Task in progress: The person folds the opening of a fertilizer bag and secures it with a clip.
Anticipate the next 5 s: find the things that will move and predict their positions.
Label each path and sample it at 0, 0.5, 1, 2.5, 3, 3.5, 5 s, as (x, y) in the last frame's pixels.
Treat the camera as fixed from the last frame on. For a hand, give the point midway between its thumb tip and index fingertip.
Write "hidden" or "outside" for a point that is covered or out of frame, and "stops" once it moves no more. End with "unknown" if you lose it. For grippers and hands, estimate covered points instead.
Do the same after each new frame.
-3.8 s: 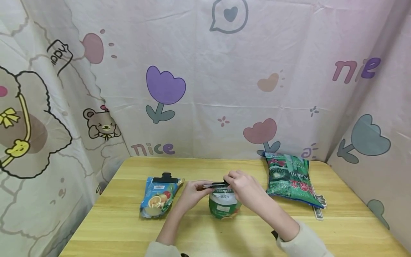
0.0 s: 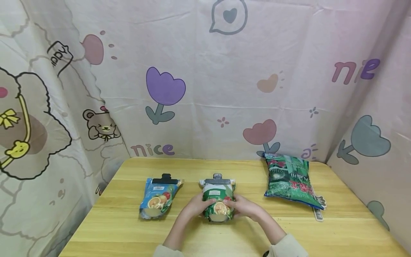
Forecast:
large green soil bag: (290, 179) (290, 179) (290, 179) (288, 181) (286, 187) stops
left hand: (209, 200) (212, 201) (212, 197) (267, 199) (268, 204) stops
right hand: (221, 203) (224, 204) (233, 202) unknown

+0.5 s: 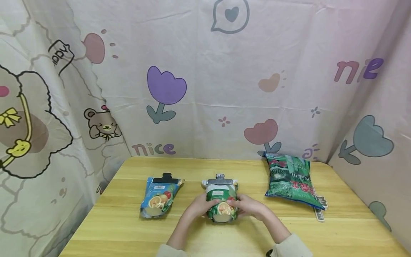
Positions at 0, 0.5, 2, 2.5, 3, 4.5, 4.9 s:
large green soil bag: (290, 179) (290, 179) (289, 181) (287, 187) (286, 187) (287, 186) (285, 182)
left hand: (213, 200) (213, 197) (268, 199) (269, 204) stops
right hand: (225, 203) (233, 202) unknown

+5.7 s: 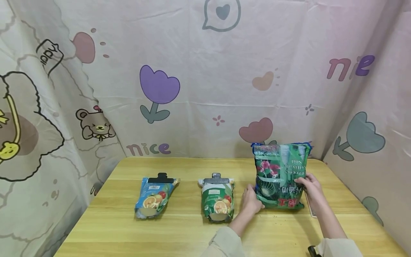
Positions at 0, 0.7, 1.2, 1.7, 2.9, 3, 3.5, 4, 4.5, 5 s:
large green soil bag: (281, 176) (284, 179) (286, 181) stops
left hand: (258, 200) (257, 201) (255, 201) (262, 198) (272, 165) (272, 166) (271, 166) (270, 166) stops
right hand: (295, 177) (299, 183) (301, 184) (303, 184) (316, 176) (320, 169) (300, 164) (302, 166) (320, 165) (315, 164)

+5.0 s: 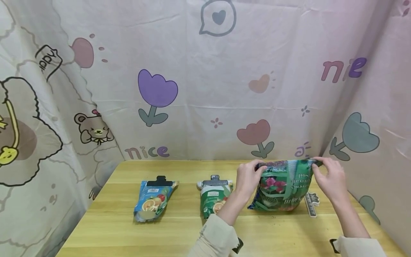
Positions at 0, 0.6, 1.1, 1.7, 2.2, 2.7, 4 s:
left hand: (265, 166) (268, 168) (278, 170) (277, 168) (275, 167) (273, 169) (265, 169)
right hand: (312, 164) (286, 168) (281, 171) (280, 170) (280, 170) (289, 169) (313, 168)

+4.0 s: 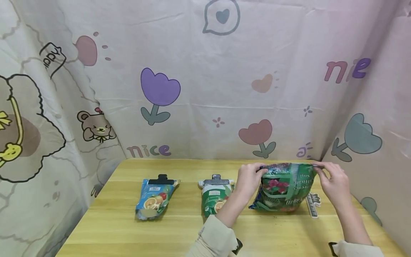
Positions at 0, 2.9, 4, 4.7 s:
white piano-pattern bag clip: (312, 205) hidden (318, 149) (290, 159)

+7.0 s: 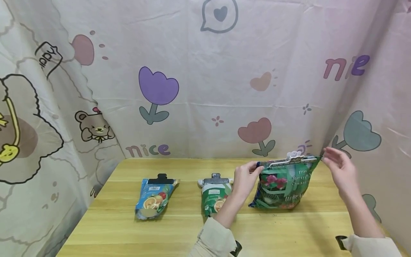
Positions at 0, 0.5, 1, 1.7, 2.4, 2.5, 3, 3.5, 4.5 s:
large green soil bag: (284, 184) (284, 184) (284, 184) (282, 181) (279, 180) (278, 181) (276, 184) (276, 192) (275, 192)
white piano-pattern bag clip: (292, 159) (293, 159) (294, 161) (289, 154) (280, 151) (280, 151) (275, 153) (267, 162) (265, 165)
left hand: (261, 167) (262, 168) (263, 174) (261, 184) (259, 188) (259, 188) (258, 191) stops
right hand: (323, 153) (306, 170) (306, 170) (299, 182) (292, 183) (292, 183) (291, 185) stops

